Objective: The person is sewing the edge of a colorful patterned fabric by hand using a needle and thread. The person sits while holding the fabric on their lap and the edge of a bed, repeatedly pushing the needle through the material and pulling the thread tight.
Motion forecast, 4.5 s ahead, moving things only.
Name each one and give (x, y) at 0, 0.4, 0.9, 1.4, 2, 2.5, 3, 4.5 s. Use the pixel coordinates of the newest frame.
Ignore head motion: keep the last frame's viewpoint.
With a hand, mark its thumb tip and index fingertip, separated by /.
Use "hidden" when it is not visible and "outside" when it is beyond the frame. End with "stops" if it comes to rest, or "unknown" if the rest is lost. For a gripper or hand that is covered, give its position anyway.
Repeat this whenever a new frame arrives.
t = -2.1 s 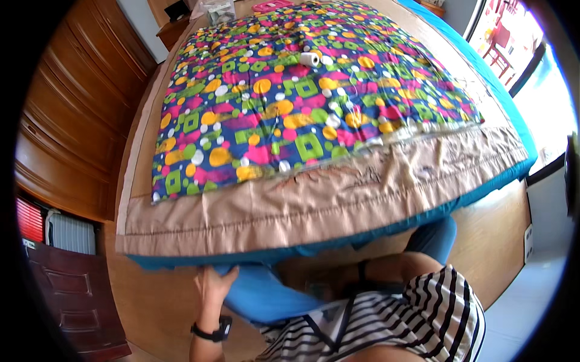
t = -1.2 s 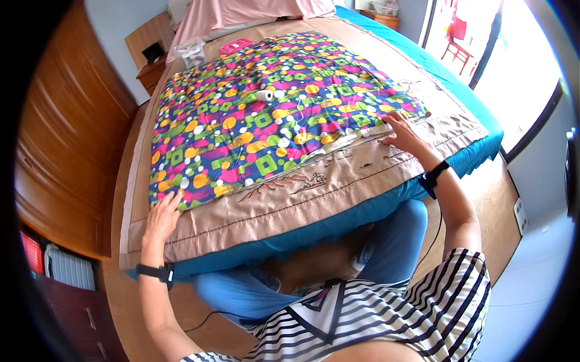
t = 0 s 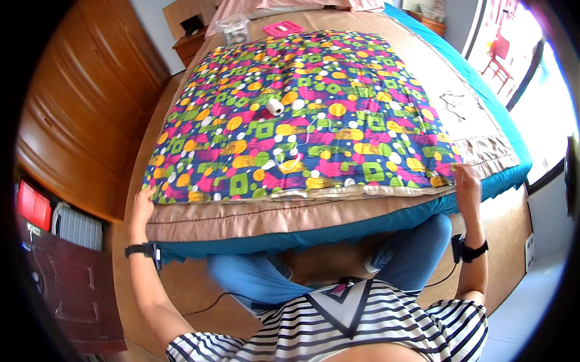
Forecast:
colorful patterned fabric: (295, 113) (306, 119) (334, 121) (350, 124) (365, 124) (359, 123) (359, 123) (354, 124)
left hand: (145, 203)/(151, 190) (212, 198)/(213, 184) (193, 194)/(199, 191) (341, 202)/(350, 186) (378, 188)/(381, 186) (396, 195)/(401, 190) (399, 186)/(400, 184) (393, 195)/(396, 191)
right hand: (451, 177)/(449, 170) (459, 159)/(464, 159) (459, 174)/(460, 178) (455, 198)/(461, 186) (445, 188)/(445, 184) (427, 195)/(426, 187) (426, 181)/(424, 176) (428, 186)/(427, 180)

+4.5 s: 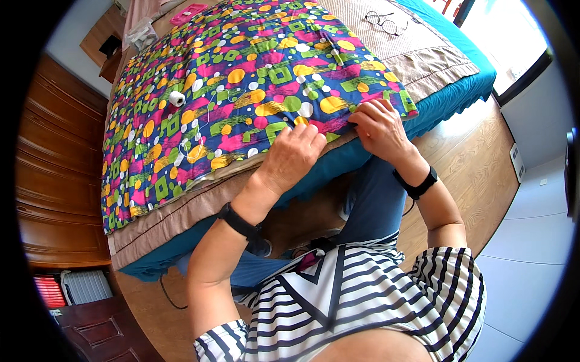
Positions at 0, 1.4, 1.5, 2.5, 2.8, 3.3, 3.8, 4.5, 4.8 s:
colorful patterned fabric: (233, 89) (236, 90) (236, 90) (242, 87) (245, 89) (242, 92) (238, 93) (205, 108) (204, 108)
left hand: (313, 146)/(315, 141) (318, 142)/(315, 142) (318, 141)/(314, 143) (292, 154)/(296, 148) (296, 150)/(298, 146) (310, 161)/(313, 158) (319, 162)/(321, 159) (226, 182)/(221, 168) (235, 178)/(229, 163)
right hand: (357, 123)/(352, 117) (363, 132)/(353, 124) (362, 132)/(353, 125) (383, 137)/(385, 123) (405, 128)/(409, 116) (420, 124)/(415, 120) (410, 133)/(412, 117) (336, 142)/(327, 138) (341, 142)/(335, 142)

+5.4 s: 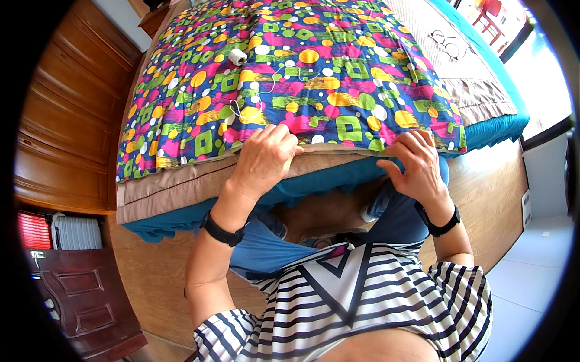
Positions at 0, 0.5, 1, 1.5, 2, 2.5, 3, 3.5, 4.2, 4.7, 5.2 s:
colorful patterned fabric: (281, 71) (282, 71) (283, 70) (284, 71) (285, 70) (283, 71) (282, 70) (282, 71) (291, 70) (316, 65) (328, 58)
left hand: (292, 145)/(290, 144) (301, 115)/(298, 114) (300, 141)/(302, 123) (303, 135)/(304, 132) (296, 140)/(301, 140) (305, 147)/(306, 141) (307, 134)/(310, 130) (314, 152)/(314, 147) (319, 152)/(328, 143) (277, 137)/(284, 130) (266, 133)/(275, 125)
right hand: (386, 157)/(390, 152) (367, 129)/(369, 127) (375, 125)/(366, 120) (368, 132)/(366, 127) (374, 148)/(365, 143) (363, 160)/(354, 153) (356, 154)/(353, 145) (365, 154)/(360, 147) (377, 157)/(372, 148) (446, 153)/(443, 146) (448, 157)/(446, 150)

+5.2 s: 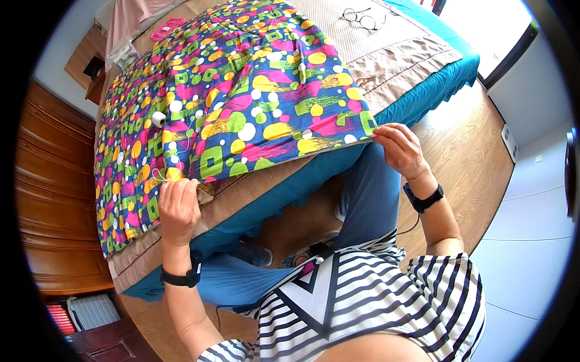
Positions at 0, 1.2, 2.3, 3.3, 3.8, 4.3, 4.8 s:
colorful patterned fabric: (213, 101) (215, 114) (227, 113) stops
left hand: (191, 188)/(194, 180) (327, 192)/(332, 169) (337, 170)/(338, 170) (335, 166)/(336, 165) (336, 169)/(336, 164) (349, 165)/(346, 157) (348, 169)/(353, 165)
right hand: (383, 140)/(377, 135) (378, 141)/(378, 137) (401, 130)/(405, 135) (400, 126)/(404, 128) (400, 127)/(403, 131) (394, 134)/(394, 132) (396, 131)/(396, 133)

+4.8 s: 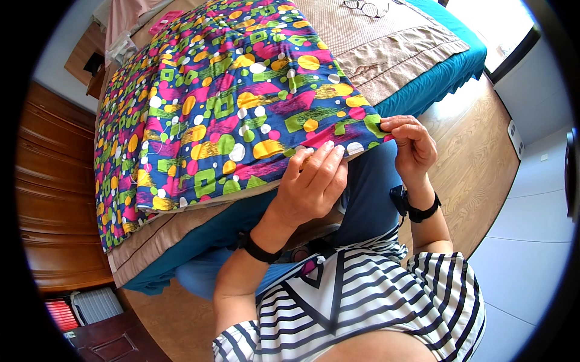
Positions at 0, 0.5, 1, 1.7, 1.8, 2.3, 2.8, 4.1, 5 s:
left hand: (338, 166)/(342, 164) (362, 153)/(354, 143) (364, 150)/(358, 147) (367, 149)/(359, 148) (371, 150)/(365, 146) (371, 151)/(371, 145) (370, 150)/(370, 146) (326, 161)/(330, 144) (317, 157)/(327, 148)
right hand: (392, 127)/(391, 129) (390, 131)/(389, 131) (383, 140)/(383, 137) (355, 99)/(353, 107) (354, 96)/(350, 103) (392, 124)/(394, 116) (385, 147)/(386, 142) (382, 128)/(380, 123) (380, 119)/(380, 111)

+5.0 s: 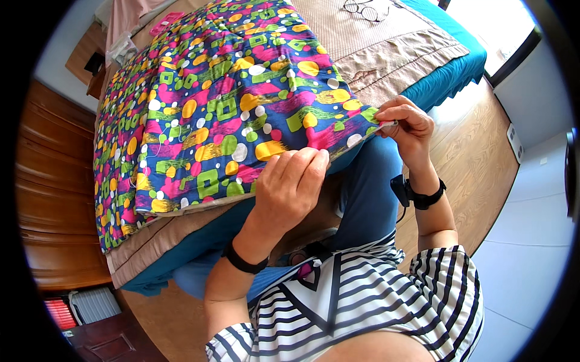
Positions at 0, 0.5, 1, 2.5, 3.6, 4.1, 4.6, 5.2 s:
colorful patterned fabric: (211, 110) (214, 107) (217, 105) (222, 104) (223, 101) (198, 114) (186, 129) (194, 126)
left hand: (314, 162)/(323, 155) (306, 166)/(317, 160) (309, 174)/(320, 166) (319, 154)/(326, 149) (327, 158)/(332, 152) (264, 142)/(265, 145) (266, 181)/(258, 170) (291, 177)/(292, 156)
right hand: (378, 125)/(377, 117) (385, 129)/(385, 123) (386, 125)/(383, 117) (386, 129)/(384, 123) (386, 120)/(386, 117) (340, 134)/(337, 133) (306, 151)/(304, 150) (316, 147)/(315, 143)

